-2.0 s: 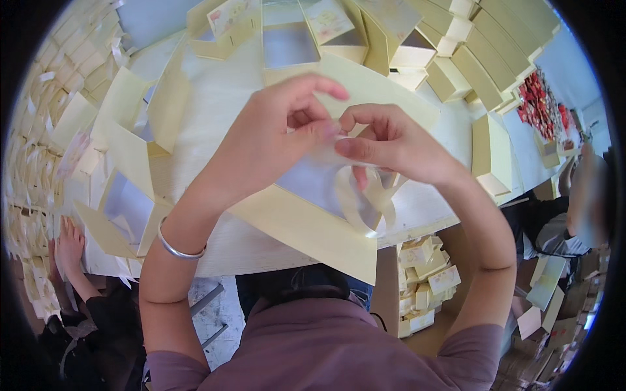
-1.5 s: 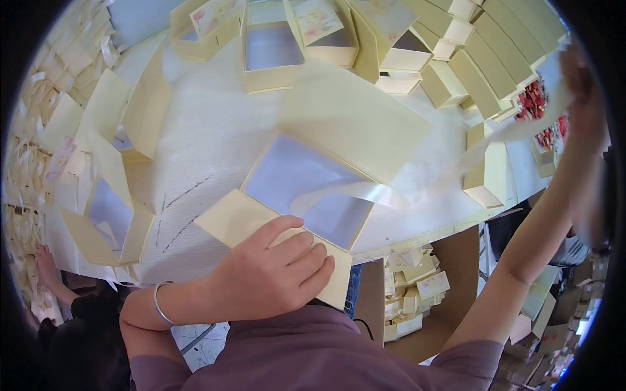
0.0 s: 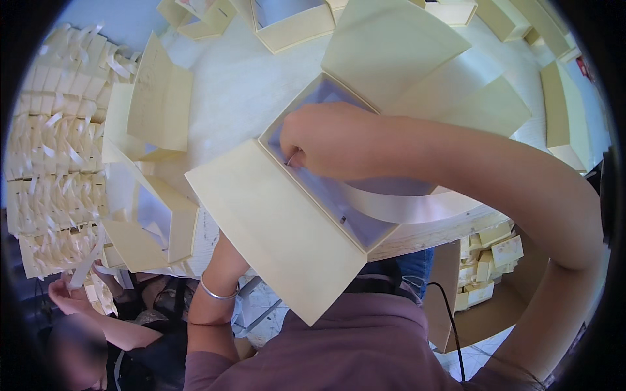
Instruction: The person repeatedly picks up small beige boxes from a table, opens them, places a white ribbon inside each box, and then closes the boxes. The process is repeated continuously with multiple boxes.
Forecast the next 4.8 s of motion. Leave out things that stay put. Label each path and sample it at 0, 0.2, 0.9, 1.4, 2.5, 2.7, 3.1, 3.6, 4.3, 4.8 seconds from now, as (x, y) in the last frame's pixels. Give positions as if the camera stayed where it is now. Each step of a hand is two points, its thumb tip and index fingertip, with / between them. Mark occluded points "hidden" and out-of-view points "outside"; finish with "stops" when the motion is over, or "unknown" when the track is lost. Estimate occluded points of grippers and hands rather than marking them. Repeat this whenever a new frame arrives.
beige gift box with flaps: (337, 171) (335, 171) (333, 171) (328, 167) (298, 151) (297, 150) (273, 156) (248, 155) (201, 227) (138, 193)
white satin ribbon: (411, 207) (455, 64) (367, 94) (365, 90) (323, 61) (291, 52) (352, 35) (227, 257) (290, 289) (198, 254)
left hand: (272, 184)/(262, 164) (268, 184)/(260, 163) (270, 219)/(260, 199) (286, 228)/(277, 210) (258, 219)/(255, 204) (259, 219)/(255, 201) (258, 222)/(252, 213) (245, 288)/(240, 290) (276, 305)/(272, 305) (250, 286)/(248, 283)
right hand: (307, 157)/(306, 159) (313, 167)/(320, 164) (385, 208)/(386, 210) (369, 220)/(364, 221) (440, 125)/(482, 53) (392, 157)/(398, 84) (496, 14)/outside (316, 238)/(276, 190) (286, 260)/(258, 250) (166, 233)/(156, 221)

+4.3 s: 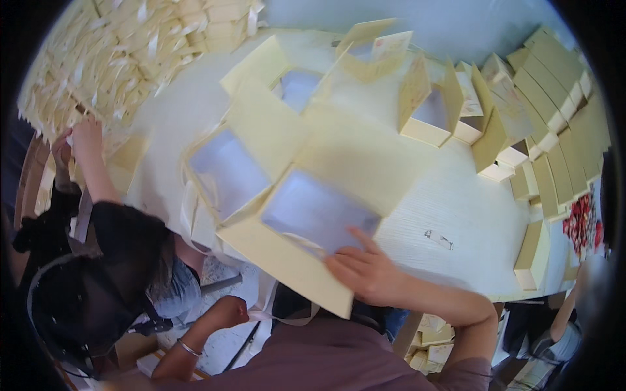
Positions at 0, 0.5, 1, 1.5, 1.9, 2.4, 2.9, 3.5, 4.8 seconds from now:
beige gift box with flaps: (315, 215) (222, 138) (226, 144) stops
white satin ribbon: (284, 308) (211, 230) (164, 197) stops
beige gift box with flaps: (532, 254) (532, 254) (532, 254) (478, 240) (437, 225) (424, 223) (436, 233) (447, 234) (481, 240)
white satin ribbon: hidden hidden hidden hidden hidden hidden (434, 232) (439, 222) (505, 290)
left hand: (248, 318)/(243, 316) (240, 289)/(238, 285) (305, 286)/(308, 272) (431, 283)/(452, 255) (448, 233)/(455, 197) (447, 192)/(454, 161) (388, 204)/(394, 193) (419, 235)/(417, 221) (481, 216)/(502, 187)
right hand: (344, 276)/(330, 258) (213, 193)/(211, 175) (517, 226)/(544, 216) (509, 251)/(492, 231) (459, 258)/(466, 229) (407, 273)/(434, 243) (472, 267)/(475, 252) (450, 233)/(447, 217) unknown

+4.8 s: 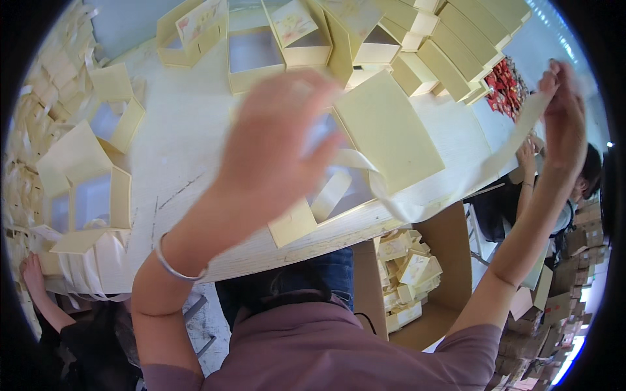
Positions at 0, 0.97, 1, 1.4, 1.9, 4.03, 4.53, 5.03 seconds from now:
beige gift box with flaps: (342, 161) (301, 181) (300, 181) (304, 176) (302, 173) hidden hidden (330, 166)
white satin ribbon: (430, 200) (339, 197) (338, 198) (339, 191) (338, 159) (364, 146) (367, 138) (389, 153)
left hand: (328, 133)/(337, 85) (228, 178)/(231, 157) (226, 176)/(230, 157) (249, 144)/(249, 134) (235, 168)/(232, 153) unknown
right hand: (567, 86)/(553, 60) (302, 154)/(300, 159) (299, 154)/(297, 158) (291, 158)/(285, 162) (357, 190)/(353, 195) (335, 208)/(336, 212) (338, 209)/(334, 212) (427, 150)/(417, 152)

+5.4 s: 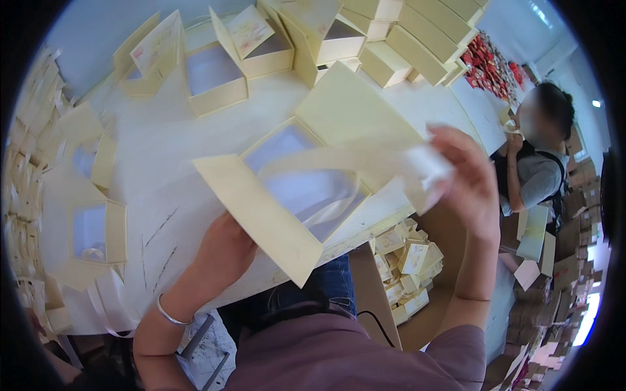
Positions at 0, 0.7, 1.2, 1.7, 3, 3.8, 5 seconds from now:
beige gift box with flaps: (303, 181) (242, 239) (94, 216) (86, 218) stops
white satin ribbon: (372, 164) (233, 328) (135, 297) (88, 288) stops
beige gift box with flaps: hidden hidden outside outside outside (290, 170) (327, 148)
left hand: (256, 233)/(265, 220) (219, 360)/(219, 359) (213, 331)/(209, 330) (244, 248)/(242, 247) (245, 245)/(241, 239) (296, 160)/(264, 126) (258, 147)/(255, 142)
right hand: (431, 183)/(431, 129) (305, 290)/(291, 262) (137, 229)/(103, 207) outside outside (311, 221)/(319, 177) (437, 163)/(441, 139)

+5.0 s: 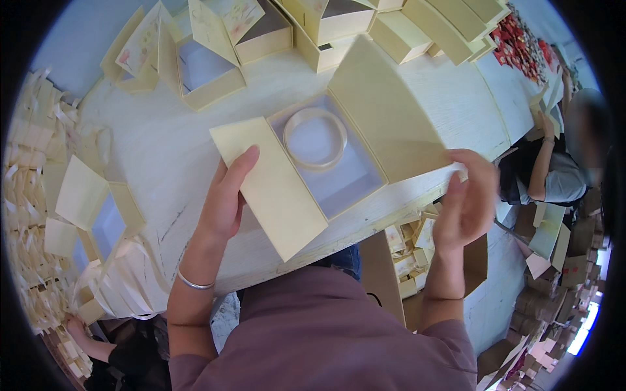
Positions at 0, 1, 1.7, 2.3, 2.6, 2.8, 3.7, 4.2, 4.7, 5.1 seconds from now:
beige gift box with flaps: (323, 156) (355, 164) (355, 164) (355, 164) (355, 164) (355, 164) (328, 148) (335, 161) (324, 167) (331, 164)
white satin ribbon: (315, 138) (423, 121) (494, 115) (476, 2) (483, 131) (383, 180) (405, 163) (376, 190) (365, 193) (366, 193)
left hand: (253, 151)/(255, 136) (346, 117)/(337, 114) (493, 165)/(488, 142) outside (348, 130)/(345, 107) (336, 138)/(339, 96) (264, 139)/(228, 88) (268, 158)/(273, 135) (241, 171)/(249, 145) (270, 164)/(271, 149)
right hand: (447, 176)/(454, 151) (580, 109)/(578, 124) (554, 99)/(519, 67) unknown

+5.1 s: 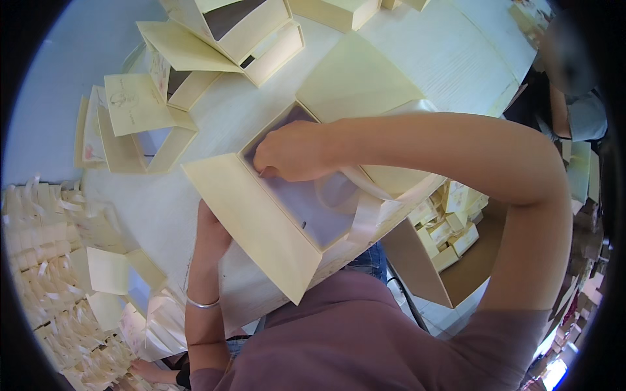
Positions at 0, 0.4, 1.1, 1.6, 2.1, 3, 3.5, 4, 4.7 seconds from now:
beige gift box with flaps: (305, 181) (312, 182) (312, 166) (314, 169) (302, 177) (299, 183) (301, 182) (301, 180) (302, 174)
white satin ribbon: (357, 195) (363, 200) (436, 157) (540, 184) (301, 200) (303, 158) (305, 155) stops
left hand: (240, 206)/(240, 188) (254, 191)/(248, 176) (228, 212)/(229, 214) (198, 192)/(200, 192) (279, 249)/(276, 237) (287, 259)/(279, 236) (288, 259)/(279, 236) (290, 259)/(280, 232) (296, 244)/(290, 228)
right hand: (277, 172)/(274, 174) (288, 167)/(277, 156) unknown

